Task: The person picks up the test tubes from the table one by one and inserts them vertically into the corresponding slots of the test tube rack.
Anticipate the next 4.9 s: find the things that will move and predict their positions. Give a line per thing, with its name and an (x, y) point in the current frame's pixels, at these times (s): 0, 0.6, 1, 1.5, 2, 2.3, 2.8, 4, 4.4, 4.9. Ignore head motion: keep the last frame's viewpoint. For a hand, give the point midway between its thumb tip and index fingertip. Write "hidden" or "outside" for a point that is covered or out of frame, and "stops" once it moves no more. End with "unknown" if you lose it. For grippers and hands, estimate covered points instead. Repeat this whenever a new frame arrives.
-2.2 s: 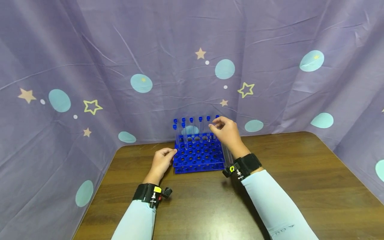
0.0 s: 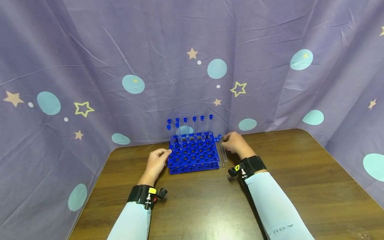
clear test tube with blue cap: (224, 149) (225, 148) (226, 148) (226, 148) (226, 148) (226, 147) (227, 145) (224, 134) (223, 129) (221, 125)
right hand: (219, 142) (219, 143) (219, 145) (220, 146) (221, 146) (220, 144) (220, 141) (220, 130) (219, 125) (218, 121)

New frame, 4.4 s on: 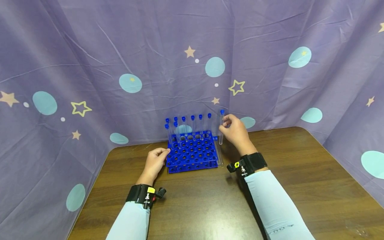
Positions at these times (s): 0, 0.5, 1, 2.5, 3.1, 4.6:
clear test tube with blue cap: (221, 127) (219, 123) (212, 122) (187, 131) (186, 135) (186, 135)
right hand: (218, 124) (216, 120) (208, 118) (180, 128) (181, 132) (200, 133)

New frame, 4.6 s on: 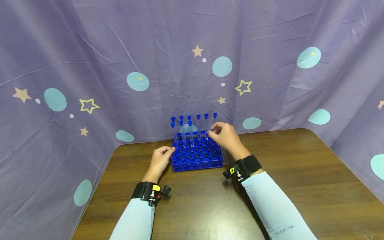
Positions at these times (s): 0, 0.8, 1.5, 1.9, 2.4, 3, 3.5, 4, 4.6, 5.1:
clear test tube with blue cap: (225, 155) (225, 155) (225, 155) (225, 152) (225, 152) (229, 151) stops
right hand: (205, 132) (222, 136) (220, 143) (219, 143) (219, 144) (222, 145) stops

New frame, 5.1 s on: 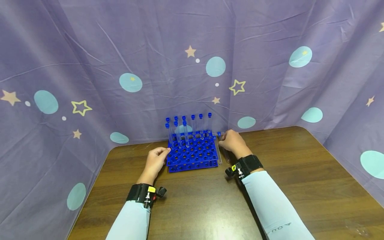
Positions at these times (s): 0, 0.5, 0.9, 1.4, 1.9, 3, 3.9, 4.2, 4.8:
clear test tube with blue cap: (224, 148) (223, 140) (222, 131) (219, 123) (213, 123) (194, 130) (194, 134) stops
right hand: (220, 143) (217, 133) (217, 124) (215, 117) (208, 118) (189, 125) (189, 130) (189, 131) (191, 132)

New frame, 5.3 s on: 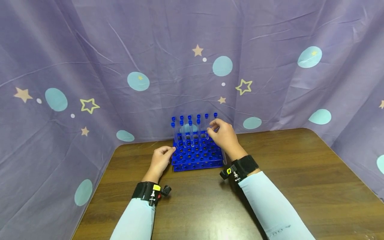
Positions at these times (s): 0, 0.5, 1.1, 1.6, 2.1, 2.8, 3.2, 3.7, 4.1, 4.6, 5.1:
clear test tube with blue cap: (224, 154) (224, 154) (224, 154) (224, 154) (225, 150) (227, 150) (227, 150) (227, 149) (227, 145) (227, 136) (227, 123)
right hand: (205, 127) (218, 124) (222, 137) (218, 144) (219, 144) (219, 146) (218, 146) (219, 144) (220, 139) (221, 130) (222, 117)

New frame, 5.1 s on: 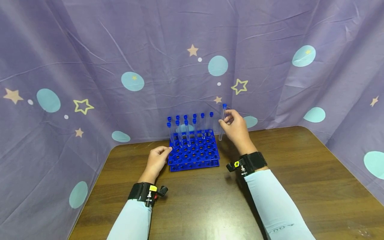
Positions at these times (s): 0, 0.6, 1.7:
clear test tube with blue cap: (223, 123) (211, 122) (204, 132)
right hand: (218, 117) (208, 117) (200, 126)

